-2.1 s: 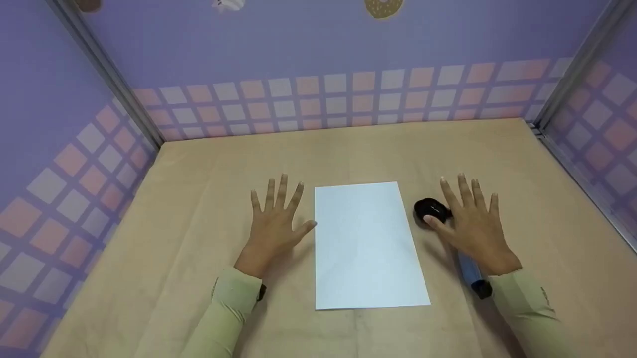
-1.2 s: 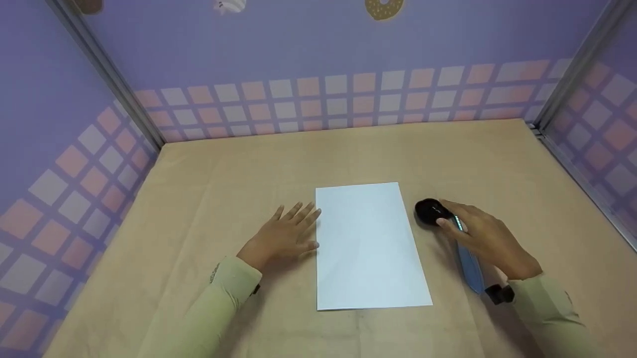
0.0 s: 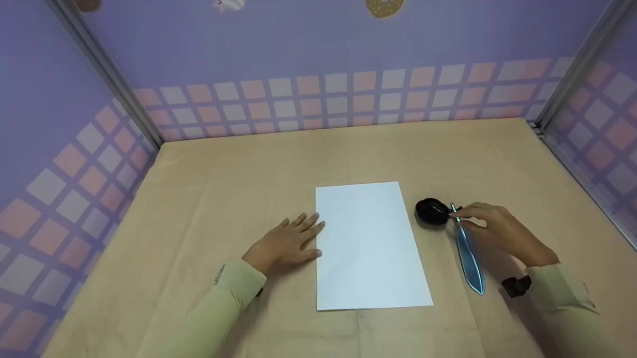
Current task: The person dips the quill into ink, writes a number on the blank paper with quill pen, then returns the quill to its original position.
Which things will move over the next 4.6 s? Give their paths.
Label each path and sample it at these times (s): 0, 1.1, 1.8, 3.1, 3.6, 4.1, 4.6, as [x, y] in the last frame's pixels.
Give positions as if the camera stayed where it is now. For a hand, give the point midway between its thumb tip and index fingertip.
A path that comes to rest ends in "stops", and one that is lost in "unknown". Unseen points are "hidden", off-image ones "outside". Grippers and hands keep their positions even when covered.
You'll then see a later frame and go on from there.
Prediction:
blue feather quill pen: [467, 254] [467, 254] [466, 253] [468, 246] [474, 234] [483, 218] [485, 220]

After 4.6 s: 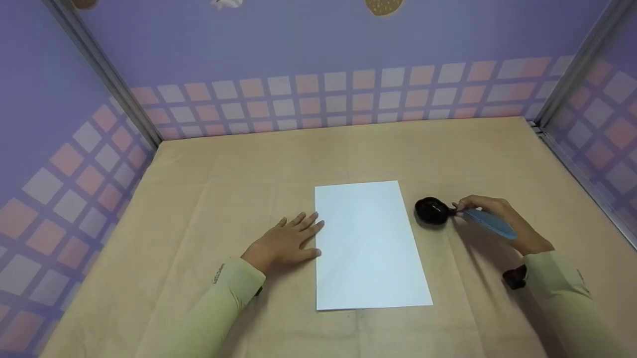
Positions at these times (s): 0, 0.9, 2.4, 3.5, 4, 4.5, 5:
blue feather quill pen: [485, 220] [492, 213] [492, 222] [482, 211] [478, 210] [474, 206] [470, 203]
right hand: [458, 208] [456, 209] [447, 209] [434, 207] [431, 207] stops

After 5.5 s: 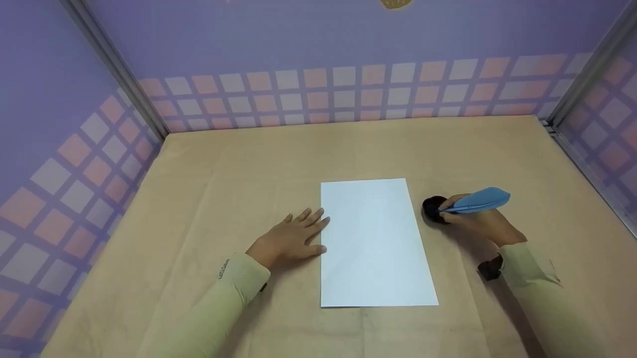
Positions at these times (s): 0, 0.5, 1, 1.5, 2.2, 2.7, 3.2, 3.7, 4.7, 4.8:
blue feather quill pen: [475, 202] [475, 202] [478, 200] [482, 196] [467, 188] [451, 184] [435, 182] [424, 185] [414, 185] [414, 185]
right hand: [435, 210] [435, 210] [437, 206] [436, 198] [420, 189] [404, 187] [392, 186] [384, 187] [379, 187] [379, 187]

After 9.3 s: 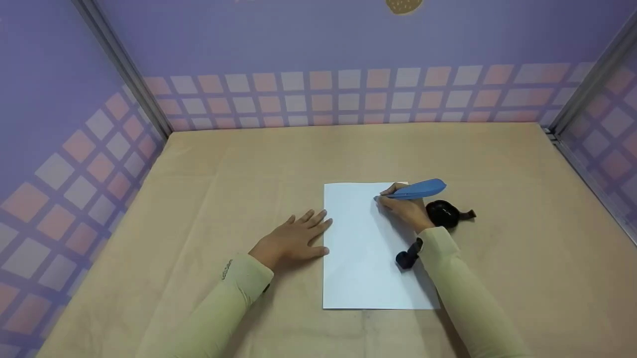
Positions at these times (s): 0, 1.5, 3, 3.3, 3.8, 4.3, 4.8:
blue feather quill pen: [412, 191] [397, 193] [385, 199] [384, 201] [381, 204] [379, 207] [378, 211]
right hand: [376, 194] [362, 198] [349, 208] [347, 211] [344, 215] [343, 219] [340, 225]

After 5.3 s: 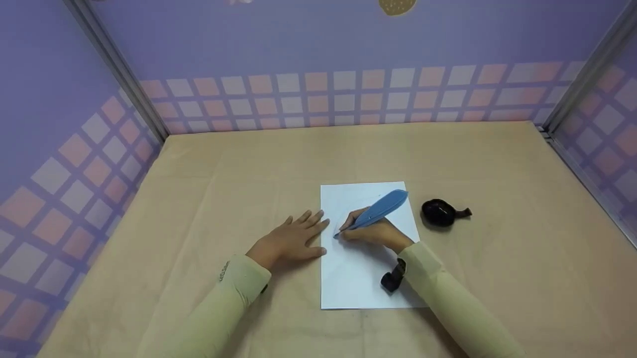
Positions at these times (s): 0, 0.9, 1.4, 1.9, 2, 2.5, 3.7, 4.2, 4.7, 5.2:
blue feather quill pen: [374, 213] [373, 220] [373, 224] [375, 229] [376, 230] [377, 234] [385, 241] [392, 243] [397, 244] [406, 243]
right hand: [338, 230] [340, 243] [342, 252] [346, 260] [348, 262] [353, 268] [367, 280] [375, 282] [382, 283] [391, 281]

